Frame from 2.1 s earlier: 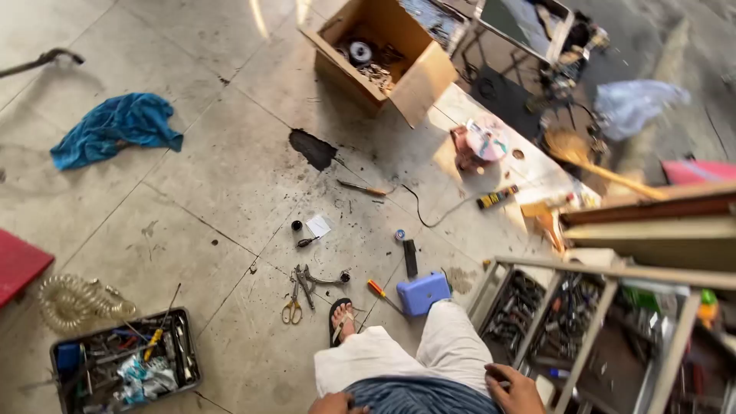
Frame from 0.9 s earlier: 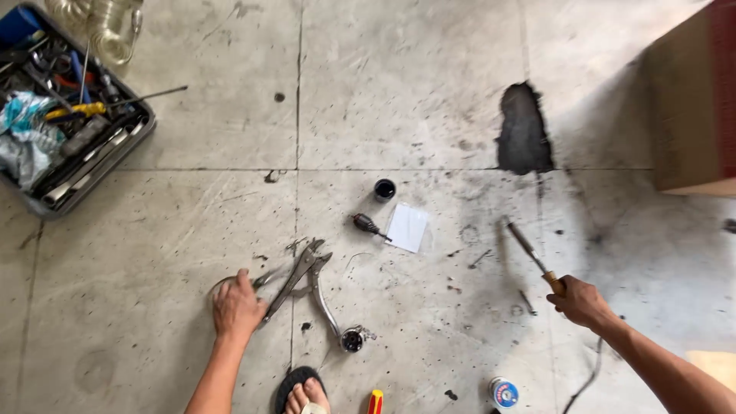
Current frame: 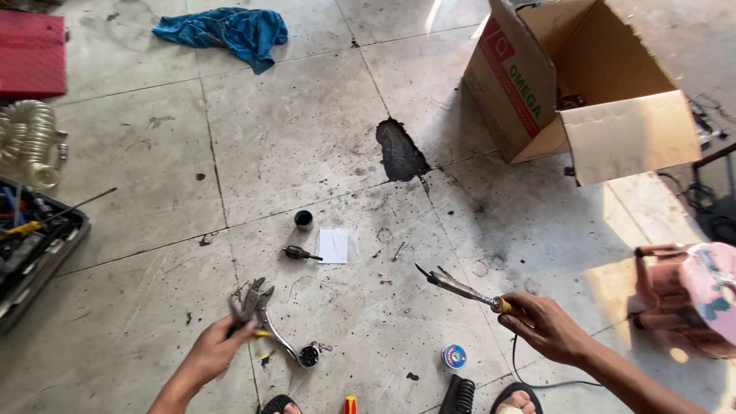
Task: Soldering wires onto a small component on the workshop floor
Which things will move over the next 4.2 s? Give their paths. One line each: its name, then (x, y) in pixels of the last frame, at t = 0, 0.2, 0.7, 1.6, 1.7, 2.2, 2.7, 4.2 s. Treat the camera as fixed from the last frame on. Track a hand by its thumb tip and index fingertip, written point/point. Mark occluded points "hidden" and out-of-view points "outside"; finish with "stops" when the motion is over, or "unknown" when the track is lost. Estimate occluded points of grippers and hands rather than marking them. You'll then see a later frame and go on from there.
soldering iron with wooden handle: (477, 297) (461, 298) (436, 316) (442, 328) (442, 328) (446, 329) (449, 322) (453, 328)
gold-handled scissors: (245, 322) (350, 326) (411, 295) (415, 285) (409, 288) (411, 284) (400, 281) (390, 271)
left hand: (254, 330)/(256, 336) (342, 312)/(336, 329) (399, 300)/(374, 326) (408, 304)/(378, 328) (404, 302)/(377, 327) (410, 310)/(375, 333) (398, 293)/(368, 320) (390, 286)/(363, 310)
right hand: (499, 320)/(498, 314) (482, 318)/(478, 304) (464, 320)/(462, 303) (467, 327)/(455, 322) (468, 328)/(456, 322) (466, 329)/(461, 320) (471, 328)/(472, 308) (470, 329)/(460, 319)

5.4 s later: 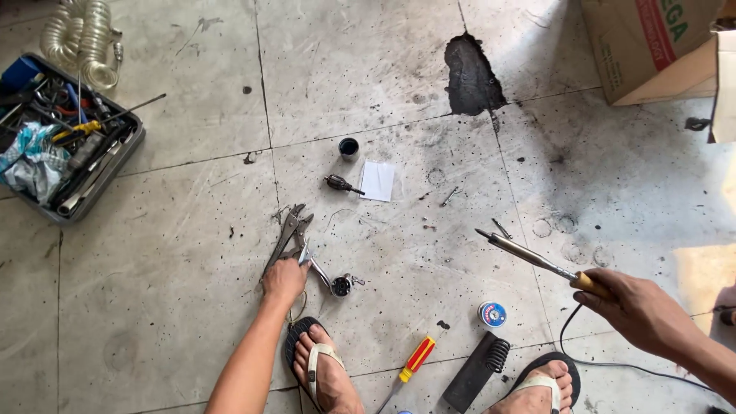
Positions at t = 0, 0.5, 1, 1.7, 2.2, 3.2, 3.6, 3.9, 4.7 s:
soldering iron with wooden handle: (550, 266) (535, 280) (483, 319) (470, 288) (484, 283) (444, 257) (429, 227) (433, 228) (422, 239)
gold-handled scissors: (296, 276) (311, 284) stops
round metal motor end cap: (342, 285) (355, 286) (403, 307) (408, 297) (409, 297) (395, 297) (419, 304) (423, 292) (415, 304)
black soldering iron stand with coil: (476, 371) (476, 371) (476, 371) (476, 371) (476, 371) (437, 308) (425, 285) stops
left hand: (307, 264)/(292, 274) (357, 303)/(350, 275) (414, 320)/(393, 281) (415, 311)/(402, 287) (414, 311)/(401, 287) (408, 308)/(391, 288) (427, 316)/(411, 295) (433, 307)/(415, 289) (427, 318)/(408, 302)
right hand: (580, 298)/(584, 287) (560, 317)/(559, 308) (509, 345)/(511, 337) (488, 307)/(490, 306) (495, 324)/(509, 315) (456, 313)/(460, 285) (429, 281)/(440, 259) (426, 277)/(437, 259) (433, 287)/(430, 254)

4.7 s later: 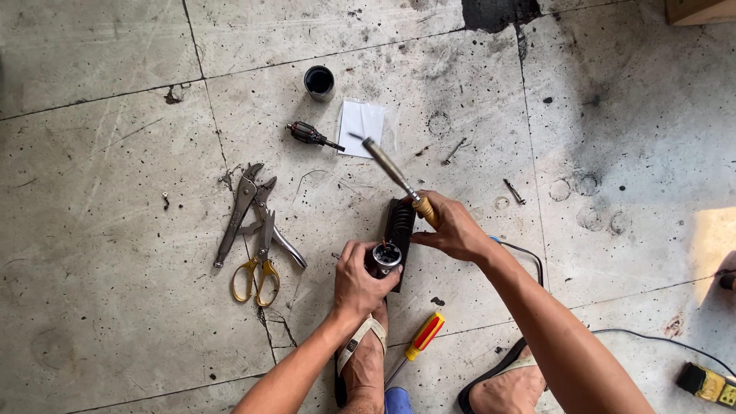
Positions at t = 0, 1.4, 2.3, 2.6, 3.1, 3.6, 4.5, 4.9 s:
soldering iron with wooden handle: (401, 182) (447, 205) (444, 204) (442, 201) (450, 203) (442, 231) (424, 250) (424, 250)
round metal motor end cap: (386, 255) (395, 244) (377, 224) (376, 234) (359, 243) stops
black soldering iron stand with coil: (397, 241) (397, 236) (400, 238) (398, 241) (379, 250) stops
thin piece of solder wire: (309, 173) (309, 173) (309, 173) (309, 173) (309, 173) (311, 194) (330, 228) (335, 231)
left hand: (397, 269)/(378, 249) (404, 263)/(387, 235) (386, 235)/(368, 209) (381, 253)/(364, 222) (368, 235)/(350, 219) (317, 197)/(322, 197) (332, 245)/(330, 241) (335, 241)/(330, 244)
right hand: (409, 241)/(408, 200) (424, 259)/(437, 242) (426, 256)/(439, 239) (426, 257)/(439, 240) (442, 250)/(451, 238) (464, 269)/(477, 258) (454, 266)/(465, 256) (451, 267)/(463, 257)

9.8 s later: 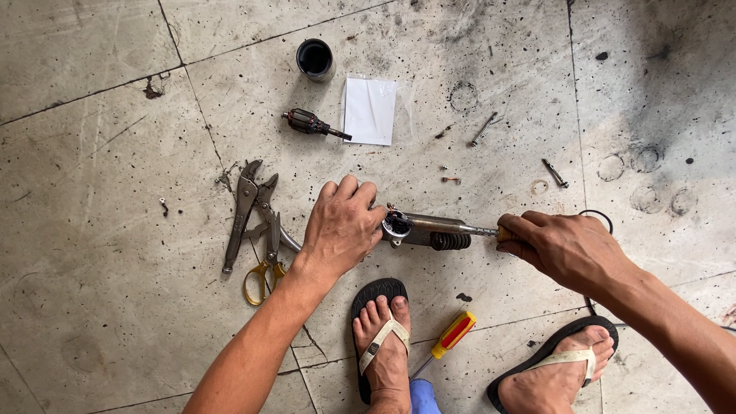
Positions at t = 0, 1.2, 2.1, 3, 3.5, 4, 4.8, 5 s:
soldering iron with wooden handle: (471, 229) (503, 256) (501, 255) (500, 251) (499, 250) (499, 250) (492, 247) (493, 245)
left hand: (376, 221)/(372, 217) (374, 256)/(382, 245) (375, 257)/(378, 252) (373, 253)/(377, 249) (381, 257)/(381, 248) (383, 254)/(382, 249) (389, 260)/(384, 251) (388, 262)/(383, 252)
right hand: (503, 246)/(512, 232) (541, 280)/(541, 251) (543, 271)/(548, 247) (541, 269)/(547, 244) (543, 269)/(548, 243) (544, 267)/(548, 243) (540, 264)/(546, 243) (542, 261)/(547, 241)

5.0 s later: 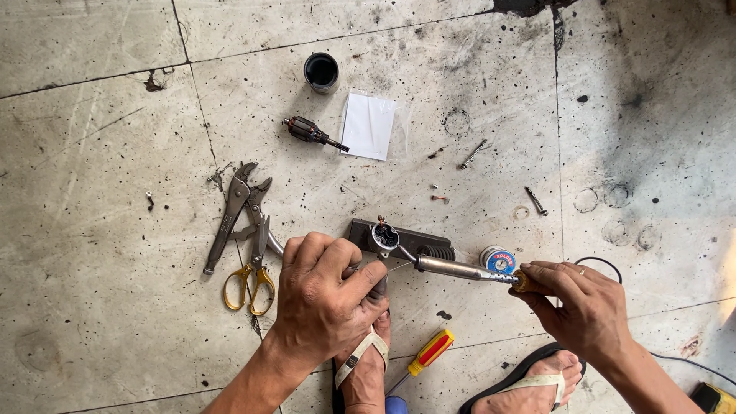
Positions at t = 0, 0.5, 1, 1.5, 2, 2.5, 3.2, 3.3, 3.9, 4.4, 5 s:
left hand: (381, 284)/(378, 273) (383, 281)/(382, 267) (378, 271)/(376, 265) (374, 265)/(369, 266) (382, 276)/(379, 267) (383, 279)/(378, 270) (382, 276)/(379, 267) (383, 277)/(379, 266) (381, 267)/(375, 263) (379, 264)/(373, 261) (377, 262)/(374, 261)

